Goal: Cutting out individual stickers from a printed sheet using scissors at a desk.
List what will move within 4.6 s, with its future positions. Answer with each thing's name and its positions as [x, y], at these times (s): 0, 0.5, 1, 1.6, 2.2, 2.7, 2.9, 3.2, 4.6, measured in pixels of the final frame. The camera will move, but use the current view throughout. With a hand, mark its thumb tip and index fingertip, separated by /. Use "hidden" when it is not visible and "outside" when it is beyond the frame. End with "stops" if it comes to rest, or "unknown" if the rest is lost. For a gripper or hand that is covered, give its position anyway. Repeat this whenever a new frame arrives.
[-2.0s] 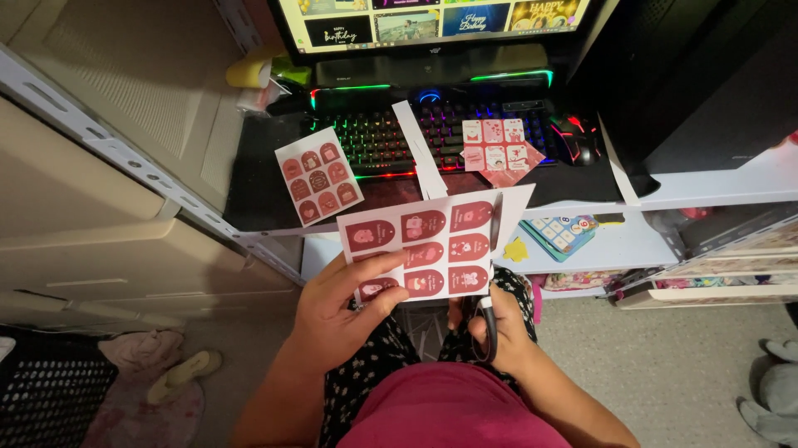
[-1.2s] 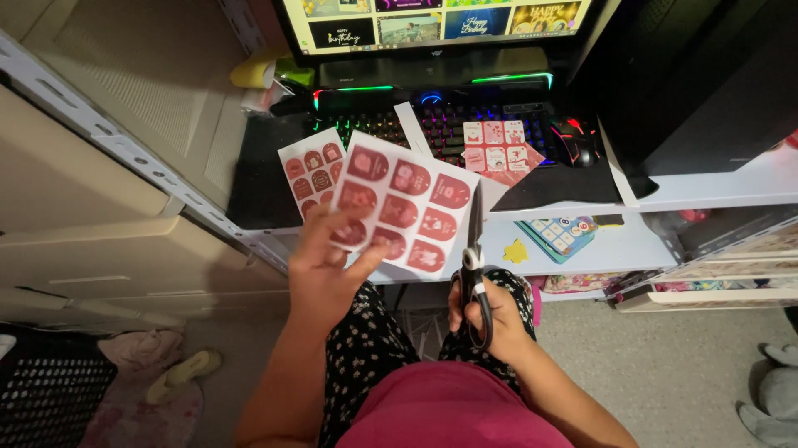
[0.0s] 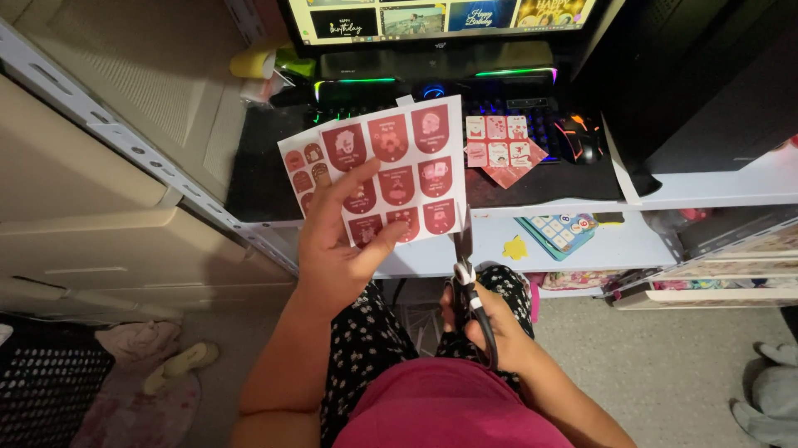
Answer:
sheet of nine red arch-shaped tag stickers: [394, 175] [402, 185] [401, 185] [404, 185] [405, 187] [414, 193] [425, 206] [425, 208] [439, 240]
scissors with black and white handles: [465, 276] [467, 275] [466, 274] [469, 274] [468, 274] [470, 274] [479, 274] [479, 274] [489, 281]
left hand: [404, 224]/[375, 168] [412, 233]/[383, 176] [412, 232]/[381, 175] [414, 235]/[385, 181] [414, 235]/[385, 181] [420, 243]/[395, 189] [428, 256]/[407, 200] [428, 257]/[406, 200] [437, 286]/[423, 230]
right hand: [472, 325]/[445, 308] [475, 326]/[448, 309] [472, 325]/[447, 307] [474, 325]/[449, 312] [470, 327]/[449, 314] [473, 325]/[451, 314] [478, 322]/[452, 307] [476, 322]/[454, 309] [466, 304]/[454, 294]

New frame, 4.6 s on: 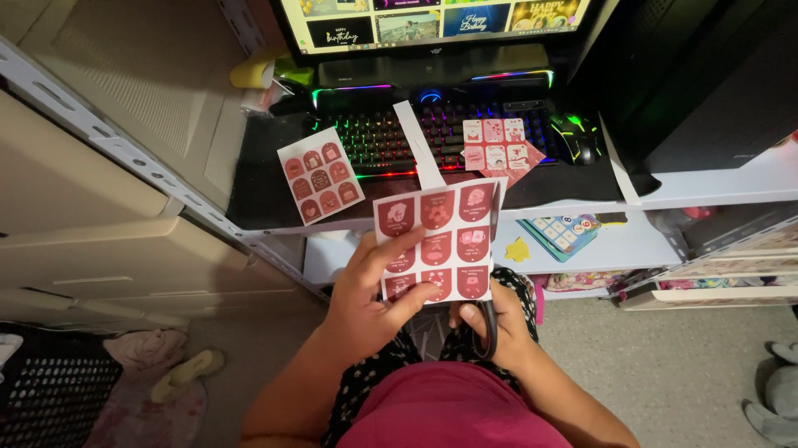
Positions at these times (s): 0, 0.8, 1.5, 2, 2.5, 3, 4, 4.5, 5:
sheet of nine red arch-shaped tag stickers: [435, 244] [430, 241] [384, 165] [373, 174] [399, 196] [403, 200] stops
scissors with black and white handles: [486, 284] [485, 280] [466, 262] [450, 282] [472, 267] stops
left hand: [434, 290]/[418, 234] [429, 287]/[412, 233] [370, 217]/[350, 186] [371, 215]/[336, 176] [391, 232]/[368, 197] [398, 233]/[382, 200] [395, 234]/[380, 203] [394, 246]/[374, 213] [396, 246]/[375, 211]
right hand: [464, 307]/[452, 297] [456, 298]/[456, 305] [456, 302]/[453, 311] [445, 328]/[438, 312] [464, 314]/[446, 292] [467, 314]/[449, 299] [467, 314]/[451, 298] [470, 311]/[451, 301] [474, 313]/[452, 302]

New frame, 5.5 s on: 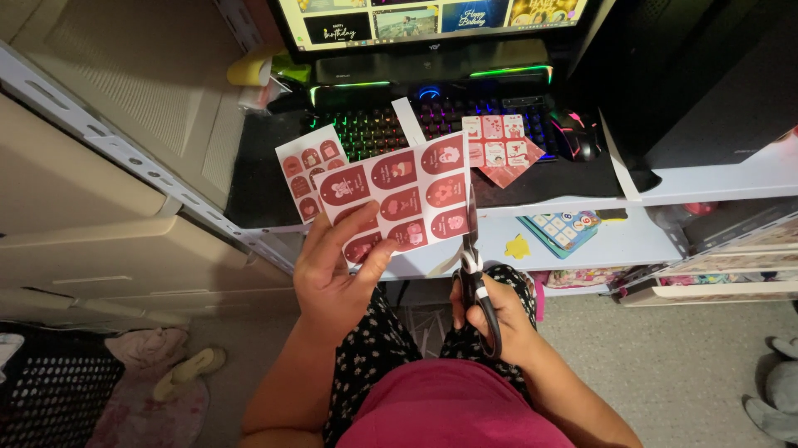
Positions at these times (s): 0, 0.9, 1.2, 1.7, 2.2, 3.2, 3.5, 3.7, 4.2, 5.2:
sheet of nine red arch-shaped tag stickers: [398, 199] [407, 207] [413, 220] [411, 216] [412, 226] [386, 206] stops
scissors with black and white handles: [473, 264] [476, 264] [479, 264] [475, 263] [476, 263] [475, 280] [476, 287] stops
left hand: [392, 242]/[370, 206] [398, 248]/[377, 212] [404, 262]/[387, 227] [404, 255]/[387, 218] [403, 264]/[385, 227] [383, 257]/[358, 225] [383, 250]/[358, 214] stops
right hand: [472, 311]/[450, 305] [475, 314]/[453, 303] [477, 310]/[453, 299] [469, 309]/[451, 301] [468, 304]/[446, 297] [481, 334]/[451, 314] [485, 340]/[458, 322] [481, 338]/[456, 322] [481, 338]/[458, 326] [480, 338]/[460, 328]

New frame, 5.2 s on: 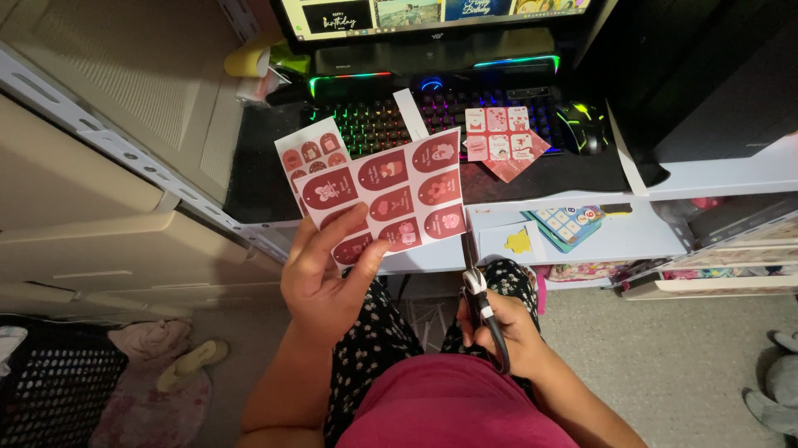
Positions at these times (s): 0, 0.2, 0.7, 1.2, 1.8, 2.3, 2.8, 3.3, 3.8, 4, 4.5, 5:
sheet of nine red arch-shaped tag stickers: [387, 200] [387, 200] [388, 200] [387, 200] [388, 200] [388, 200] [386, 200] [385, 197] [396, 202] [401, 206] [406, 217] [403, 215]
left hand: [382, 243]/[359, 212] [383, 244]/[358, 211] [384, 244]/[358, 213] [383, 246]/[357, 212] [384, 246]/[360, 212] [383, 244]/[358, 214] [383, 244]/[355, 211] [383, 243]/[358, 207] [391, 248]/[366, 211] [397, 251]/[371, 217] [399, 260]/[378, 223] [396, 258]/[376, 223]
right hand: [483, 336]/[463, 325] [480, 335]/[463, 326] [481, 334]/[464, 324] [485, 337]/[461, 323] [482, 336]/[462, 325] [480, 335]/[463, 327] [478, 335]/[460, 325] [467, 322]/[462, 327] [480, 333]/[459, 321] [480, 331]/[457, 317] [479, 324]/[456, 308] [476, 323]/[453, 310]

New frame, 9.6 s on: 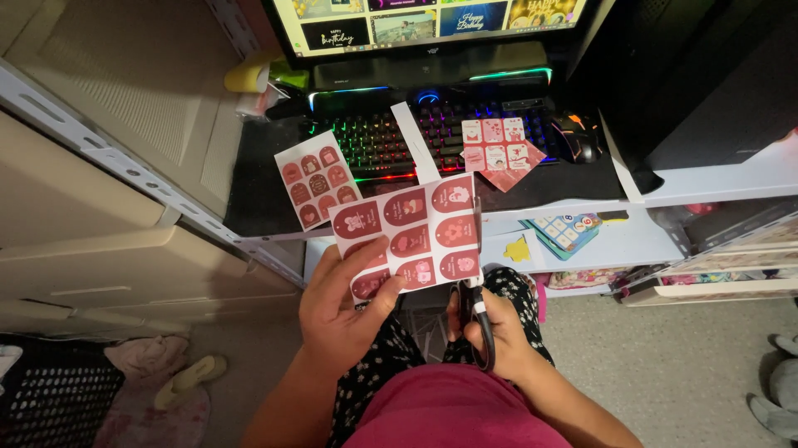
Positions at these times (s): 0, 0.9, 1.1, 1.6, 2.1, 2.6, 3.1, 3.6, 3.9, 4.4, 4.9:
sheet of nine red arch-shaped tag stickers: [408, 238] [406, 239] [408, 241] [412, 246] [411, 246] [413, 252] [418, 250] [421, 248] [424, 254] [380, 232] [406, 223]
scissors with black and white handles: [476, 280] [472, 278] [475, 279] [480, 279] [478, 278] [479, 279] [597, 199] [605, 165] [615, 157] [524, 241] [496, 312]
left hand: [400, 278]/[382, 244] [397, 281]/[380, 245] [397, 281]/[383, 246] [402, 286]/[387, 252] [402, 285]/[386, 252] [401, 287]/[386, 254] [404, 284]/[392, 246] [405, 281]/[393, 238] [407, 286]/[397, 243] [378, 280]/[345, 238] [407, 274]/[375, 235]
right hand: [472, 328]/[450, 316] [466, 327]/[450, 318] [470, 326]/[449, 316] [472, 321]/[451, 310] [469, 320]/[452, 310] [470, 323]/[449, 308] [520, 233]/[524, 228] [494, 198]/[521, 184] [501, 194]/[528, 183] [500, 290]/[485, 276] [504, 364]/[474, 345]

